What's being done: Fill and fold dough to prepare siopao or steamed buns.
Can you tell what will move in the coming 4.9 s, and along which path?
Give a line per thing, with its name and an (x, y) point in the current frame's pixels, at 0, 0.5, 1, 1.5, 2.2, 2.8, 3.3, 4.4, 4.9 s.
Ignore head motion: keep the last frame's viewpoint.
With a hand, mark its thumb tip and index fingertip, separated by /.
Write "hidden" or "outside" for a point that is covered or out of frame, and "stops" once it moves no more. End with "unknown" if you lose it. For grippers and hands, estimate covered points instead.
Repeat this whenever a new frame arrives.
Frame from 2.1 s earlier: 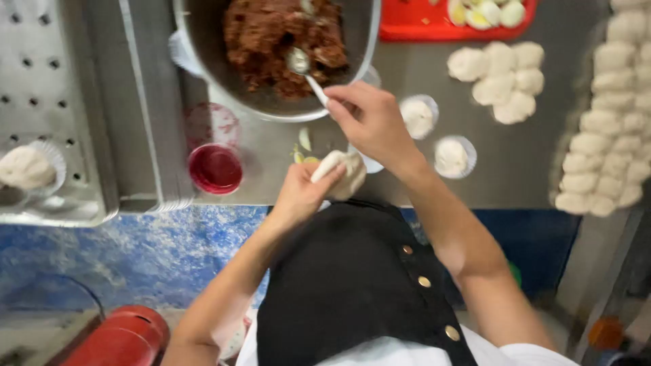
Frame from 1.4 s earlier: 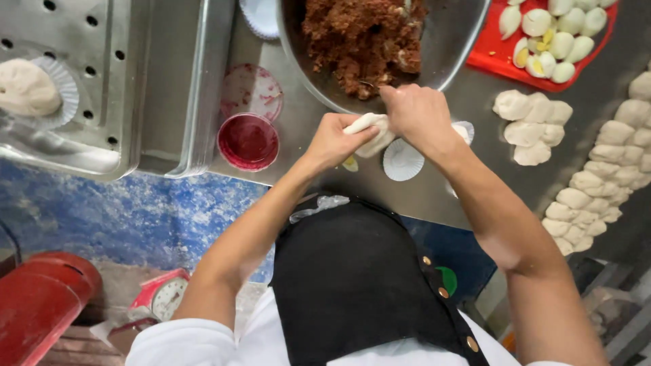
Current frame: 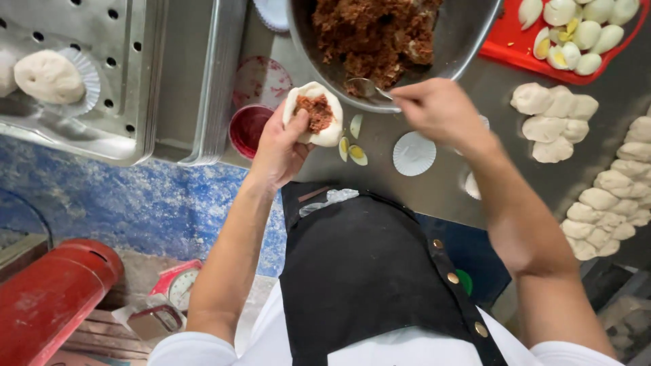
metal spoon: (378, 93) (397, 113) (409, 126) (421, 108) stops
white dough bun: (314, 114) (347, 92) (333, 86) (332, 113) (334, 157) (379, 164) (381, 178) (400, 160) (402, 174)
boiled egg wedge: (358, 155) (358, 155) (358, 155) (358, 155) (371, 158) (381, 170) (376, 183) (393, 179) (393, 186)
left hand: (302, 110)/(311, 90) (335, 91)/(347, 73) (314, 88)/(325, 65) (312, 102)/(329, 86) (325, 157)/(331, 136) (383, 169)/(384, 144) (385, 186)/(394, 153) (403, 183)/(402, 133) (404, 193)/(415, 148)
right hand: (400, 98)/(393, 91) (414, 151)/(417, 130) (435, 144)/(425, 134) (421, 102)/(432, 83) (366, 162)/(371, 151) (395, 182)/(394, 164) (400, 191)/(397, 175) (423, 180)/(431, 163) (423, 187)/(434, 172)

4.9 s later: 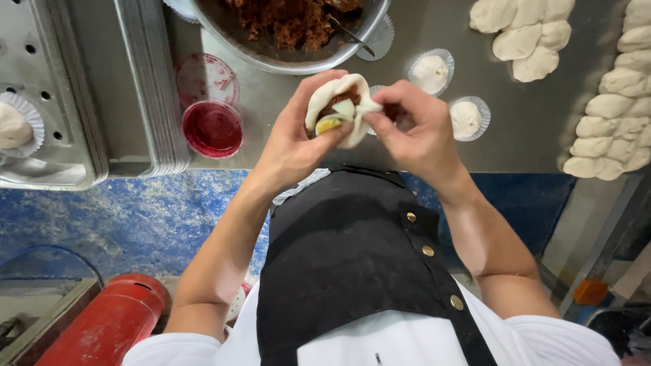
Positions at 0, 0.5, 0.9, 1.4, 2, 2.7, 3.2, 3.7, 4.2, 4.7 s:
white dough bun: (340, 110) (342, 121) (343, 126) (342, 112) (347, 93) (322, 93) (344, 113) (349, 91) (344, 80) (351, 82)
left hand: (349, 130)/(344, 77) (343, 129)/(353, 92) (348, 126)/(358, 97) (345, 123)/(343, 62) (342, 92)/(344, 65) (282, 128)/(302, 59) (296, 110)/(347, 77) (294, 67)/(351, 58) (293, 40)/(335, 37) (308, 64)/(347, 53)
right hand: (366, 118)/(371, 98) (360, 121)/(362, 110) (355, 126)/(362, 114) (353, 123)/(355, 101) (350, 105)/(361, 83) (347, 109)/(354, 85) (363, 120)/(367, 85) (366, 92)/(376, 68) (367, 86)/(371, 74) (367, 90)/(375, 73)

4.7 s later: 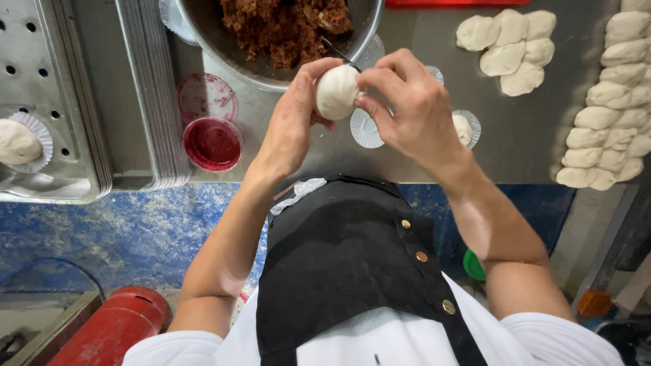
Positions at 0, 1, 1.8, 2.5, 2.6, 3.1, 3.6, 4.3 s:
metal spoon: (339, 52) (339, 52) (339, 52) (339, 52) (339, 52) (339, 52) (332, 43) (323, 32)
white dough bun: (338, 91) (363, 119) (418, 145) stops
white dough bun: (503, 59) (503, 59) (503, 59) (463, 130) (417, 135) (389, 138) (350, 157) (303, 147)
white paper liner: (369, 126) (361, 122) (419, 147) stops
left hand: (298, 76)/(338, 65) (344, 104)/(346, 91) (360, 98)/(354, 89) (382, 65)/(409, 59) (410, 58)/(458, 51) (345, 64)/(421, 30) (306, 100)/(325, 14) (304, 148)/(312, 135)
right hand: (357, 99)/(364, 83) (366, 134)/(366, 105) (489, 77)/(505, 65) (495, 128)/(483, 113) (422, 133)/(419, 121) (333, 61)/outside (376, 161)/(384, 130) (346, 53)/(355, 52)

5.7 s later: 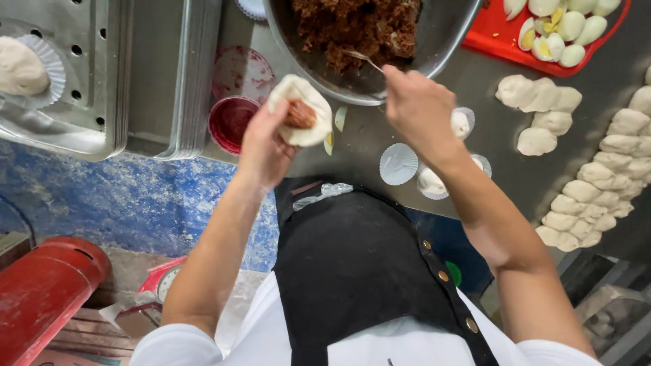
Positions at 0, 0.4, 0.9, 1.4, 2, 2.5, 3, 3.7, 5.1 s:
metal spoon: (372, 64) (382, 91) (389, 81) (390, 85) (403, 74) stops
white dough bun: (300, 111) (321, 109) (325, 77) (329, 92) (290, 133) (306, 148) (335, 158) (346, 137) (385, 157)
boiled egg wedge: (329, 142) (329, 142) (329, 142) (329, 142) (321, 138) (332, 137) (329, 156) (342, 141) hidden
left hand: (281, 100)/(296, 89) (311, 106)/(319, 90) (328, 83)/(322, 52) (309, 84)/(325, 66) (281, 131)/(284, 108) (300, 147)/(302, 130) (337, 159)/(337, 133) (356, 153)/(342, 112) (392, 159)/(398, 132)
right hand: (389, 84)/(385, 71) (403, 110)/(393, 96) (409, 131)/(413, 104) (403, 106)/(417, 74) (315, 149)/(326, 138) (333, 151)/(330, 130) (352, 179)/(347, 167) (373, 176)/(382, 159) (404, 164)/(413, 158)

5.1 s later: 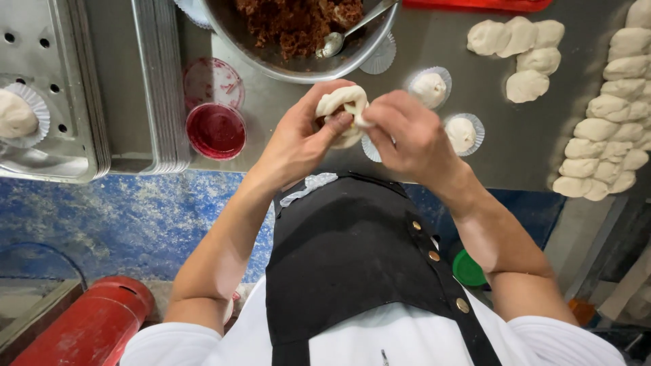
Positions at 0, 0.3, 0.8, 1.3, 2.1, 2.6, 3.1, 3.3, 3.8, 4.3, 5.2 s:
white dough bun: (343, 115) (347, 120) (338, 99) (350, 98) (348, 132) (352, 116) (345, 105) (346, 102) (353, 109) (373, 125) (382, 151)
left hand: (351, 116)/(353, 89) (347, 119)/(358, 86) (336, 103)/(334, 68) (330, 97)/(339, 63) (299, 126)/(357, 92) (302, 100)/(351, 81) (299, 63)/(344, 59) (299, 71)/(348, 71) (322, 91)/(354, 71) (337, 95)/(372, 96) (346, 116)/(372, 124)
right hand: (365, 119)/(369, 109) (364, 124)/(365, 114) (352, 111)/(361, 100) (360, 108)/(364, 95) (367, 133)/(372, 108) (367, 116)/(372, 106) (366, 109)/(368, 100) (367, 105)/(374, 92) (367, 111)/(371, 100) (355, 157)/(379, 94) (370, 164)/(376, 140)

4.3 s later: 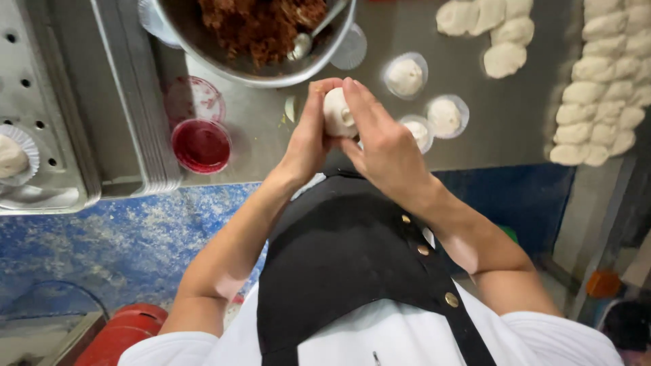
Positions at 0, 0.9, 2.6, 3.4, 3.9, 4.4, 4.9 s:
white dough bun: (341, 112) (366, 142) outside outside stops
pleated bun in paper liner: (10, 156) (10, 156) (10, 156) (10, 156) (10, 156) (73, 158) (104, 150)
pleated bun in paper liner: hidden hidden outside outside outside outside (21, 164)
left hand: (310, 88)/(349, 87) (331, 111)/(358, 117) unknown
right hand: (335, 149)/(349, 82) (359, 157)/(362, 132) (37, 110)/outside (45, 111)/outside (74, 138)/(7, 105) (133, 164)/(83, 147) (65, 140)/(8, 110)

